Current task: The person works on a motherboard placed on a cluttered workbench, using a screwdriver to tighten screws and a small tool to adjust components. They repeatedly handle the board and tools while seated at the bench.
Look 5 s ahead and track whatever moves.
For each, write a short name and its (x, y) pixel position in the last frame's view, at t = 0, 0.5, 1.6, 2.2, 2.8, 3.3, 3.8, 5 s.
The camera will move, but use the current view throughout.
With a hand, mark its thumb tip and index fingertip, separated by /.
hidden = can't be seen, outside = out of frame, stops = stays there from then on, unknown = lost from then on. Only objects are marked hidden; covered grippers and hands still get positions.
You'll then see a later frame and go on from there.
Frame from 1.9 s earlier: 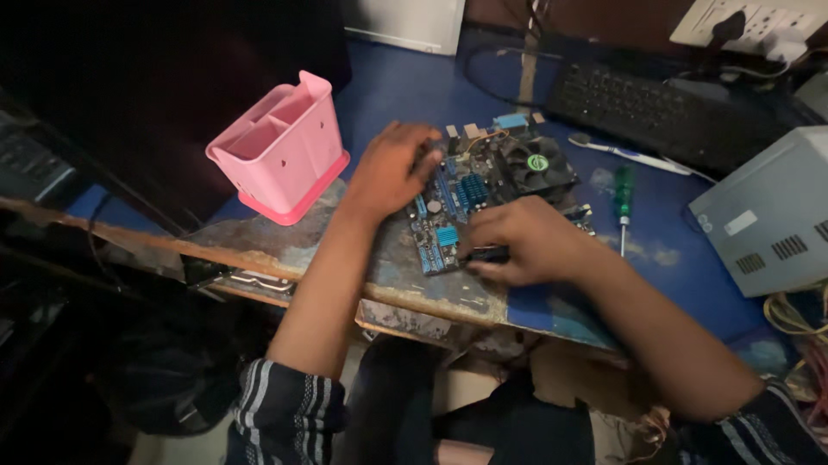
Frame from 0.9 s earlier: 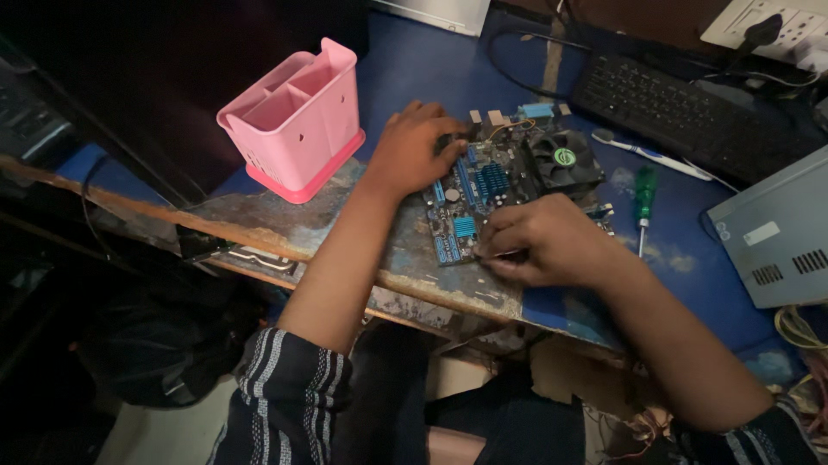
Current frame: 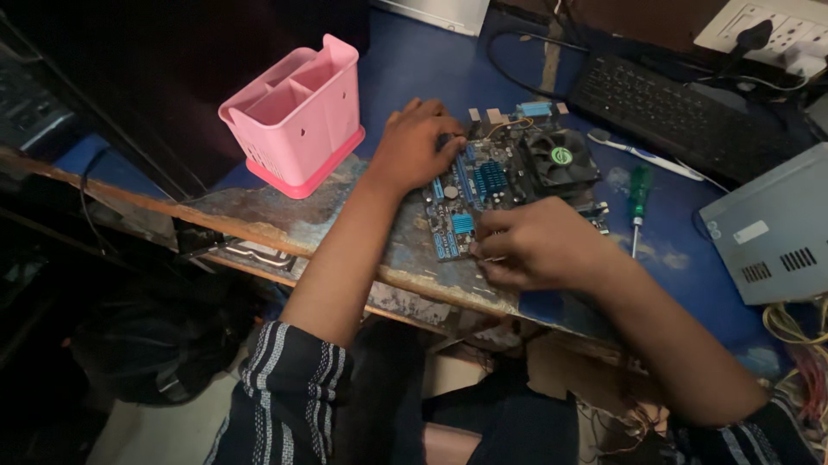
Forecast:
motherboard with black cooling fan: (511, 182) (511, 182) (511, 182) (511, 182) (511, 188) (510, 193) (516, 203) (523, 225)
metal tweezers: (493, 260) (544, 212) hidden hidden (611, 237) (629, 263) (633, 278) (560, 306)
left hand: (461, 143)/(460, 134) (460, 142)/(459, 135) (445, 142)/(441, 135) (447, 141)/(443, 134) (465, 138)/(453, 134) (480, 158)/(457, 145) (482, 230)/(475, 169) (473, 230)/(457, 190)
right hand: (487, 268)/(485, 256) (518, 214)/(514, 221) (491, 192)/(508, 235) (494, 206)/(515, 237) (597, 238)/(624, 224) (610, 265)/(622, 243) (613, 267)/(618, 258) (552, 304)/(556, 297)

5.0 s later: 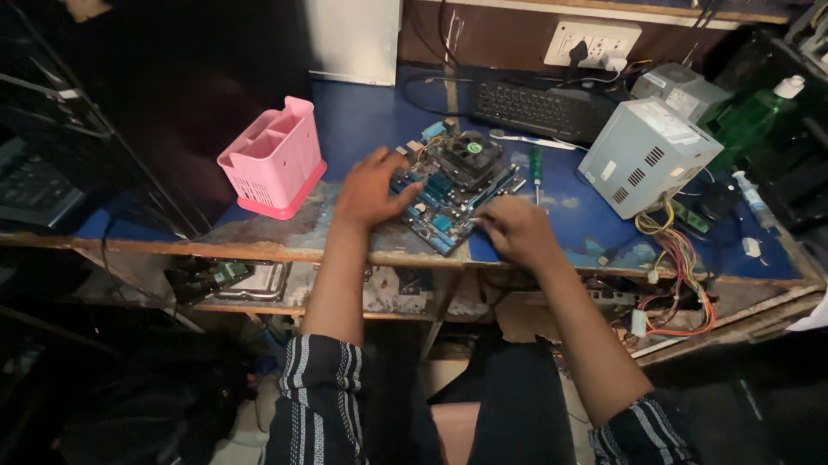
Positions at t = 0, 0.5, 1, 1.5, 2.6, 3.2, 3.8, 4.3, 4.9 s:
right hand: (480, 221)/(481, 216) (486, 237)/(472, 227) (486, 234)/(474, 229) (480, 231)/(475, 223) (477, 229)/(481, 222) (481, 231)/(466, 226) (480, 235)/(464, 229) (479, 235)/(472, 228) (483, 232)/(471, 224)

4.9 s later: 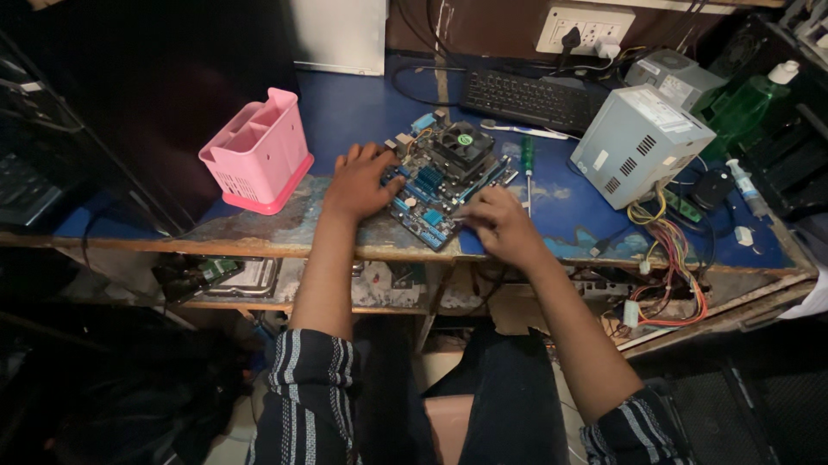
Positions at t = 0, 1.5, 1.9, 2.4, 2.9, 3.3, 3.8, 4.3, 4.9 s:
metal tweezers: (468, 220) (470, 220) (491, 207) (505, 203) (507, 203) (511, 196) (509, 203) (507, 208) (513, 209)
small black chip with metal pins: hidden hidden (466, 205) (475, 201) (478, 201) (483, 189) (485, 201) (480, 205) (481, 208)
left hand: (401, 183)/(396, 164) (399, 184)/(394, 166) (402, 183)/(397, 164) (402, 183)/(397, 165) (401, 183)/(397, 165) (436, 181)/(433, 177) (481, 217)/(482, 195) (474, 211)/(474, 200) (477, 213)/(476, 201)
right hand: (471, 225)/(459, 217) (459, 221)/(452, 217) (469, 207)/(464, 202) (486, 201)/(482, 191) (487, 200)/(483, 189) (488, 196)/(484, 188) (484, 200)/(481, 198) (481, 210)/(477, 198) (485, 209)/(481, 202)

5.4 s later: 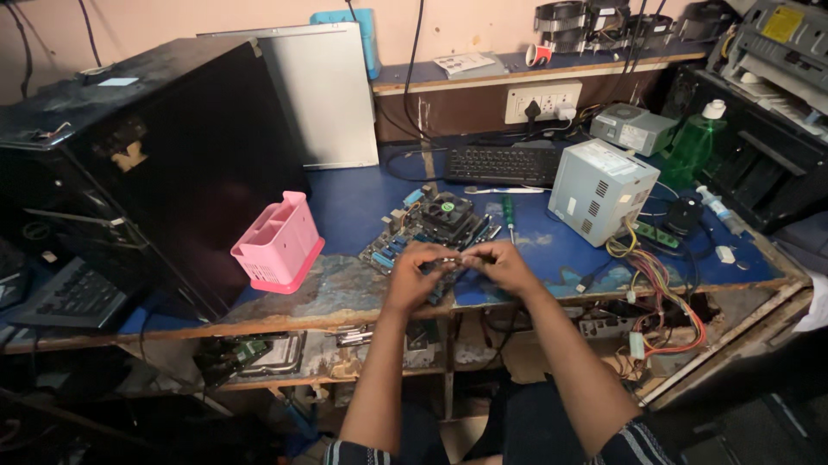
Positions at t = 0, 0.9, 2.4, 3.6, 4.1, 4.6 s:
metal tweezers: (485, 258) (497, 238) (461, 252) (469, 243) stops
small black chip with metal pins: (459, 260) (452, 255) (447, 251) (441, 248) (467, 252) (487, 271)
left hand: (455, 268)/(455, 255) (452, 261)/(449, 250) (446, 258)/(441, 248) (441, 253)/(434, 243) (466, 255)/(455, 241) (493, 280)/(477, 254)
right hand: (460, 257)/(454, 255) (482, 234)/(489, 228) (461, 259)/(457, 235) (470, 251)/(471, 233) stops

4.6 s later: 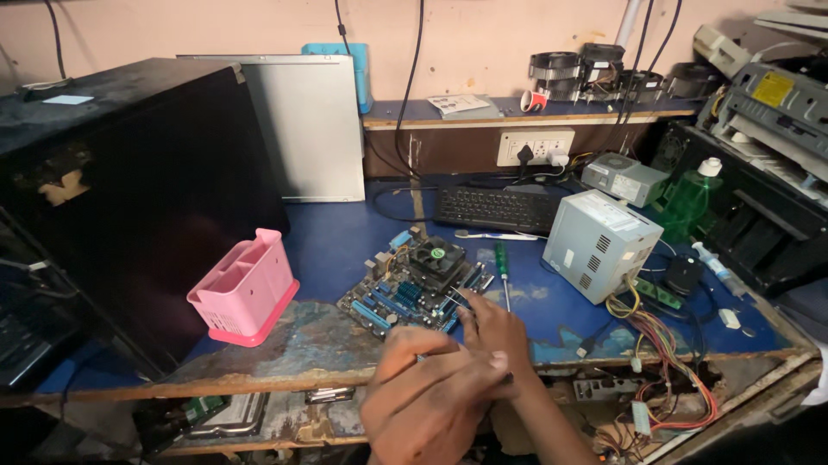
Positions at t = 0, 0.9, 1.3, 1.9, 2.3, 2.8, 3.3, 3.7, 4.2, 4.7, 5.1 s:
metal tweezers: (461, 300) (461, 302) (461, 308) (444, 328) (448, 335) (470, 324) (470, 328) (472, 325) (474, 325) (480, 321) (491, 303)
small black chip with metal pins: (506, 377) (518, 392) (411, 295) (405, 318) (416, 329) (391, 316) (348, 311) (297, 327) (293, 327) hidden hidden
left hand: (512, 386)/(495, 357) (529, 392)/(523, 370) (410, 303)/(405, 294) (403, 326)/(400, 319) (411, 338)/(413, 327) (389, 323)/(397, 317) (344, 311)/(357, 305) (285, 320)/(294, 312) (284, 343)/(279, 329) (291, 327)/(285, 310) (393, 316)/(381, 293)
right hand: (461, 309)/(463, 291) (461, 320)/(472, 299) (452, 314)/(457, 300) (431, 334)/(430, 317) (434, 341)/(435, 326) (450, 326)/(453, 321) (451, 326)/(455, 321) (452, 327)/(455, 322) (454, 326)/(458, 322) (459, 321)/(461, 321) (473, 305)/(476, 295)

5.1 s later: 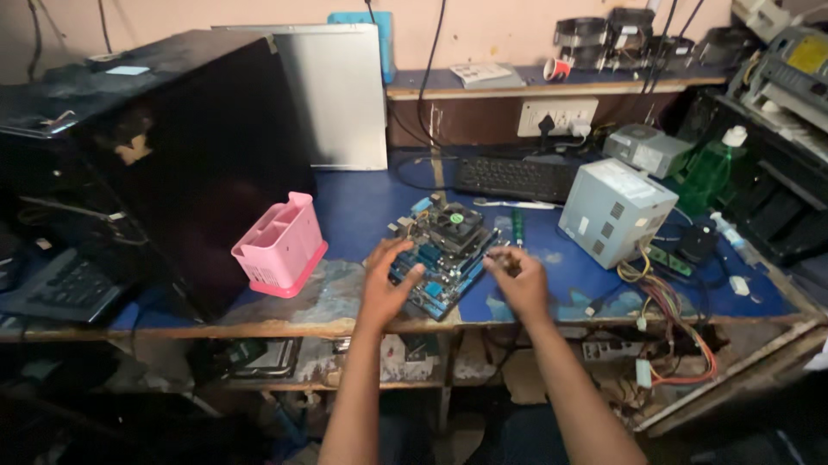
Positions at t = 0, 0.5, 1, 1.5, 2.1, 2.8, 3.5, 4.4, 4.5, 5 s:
metal tweezers: (505, 261) (536, 238) (515, 263) (515, 259) (493, 251) (521, 245) (491, 259) (504, 256) (532, 246) (490, 264)
left hand: (415, 270)/(404, 249) (420, 271)/(407, 246) (429, 270)/(414, 254) (427, 276)/(415, 260) (425, 277)/(414, 263) (427, 281)/(415, 264) (427, 281)/(415, 263) (427, 282)/(415, 264) (427, 282)/(414, 265) (400, 270)/(392, 257)
right hand: (488, 263)/(491, 254) (527, 242)/(537, 242) (524, 253)/(515, 232) (498, 254)/(496, 245) (482, 264)/(481, 258) (497, 258)/(496, 251) (480, 271)/(480, 263) (495, 261)/(493, 257) (499, 258)/(499, 252) (474, 284)/(477, 268)

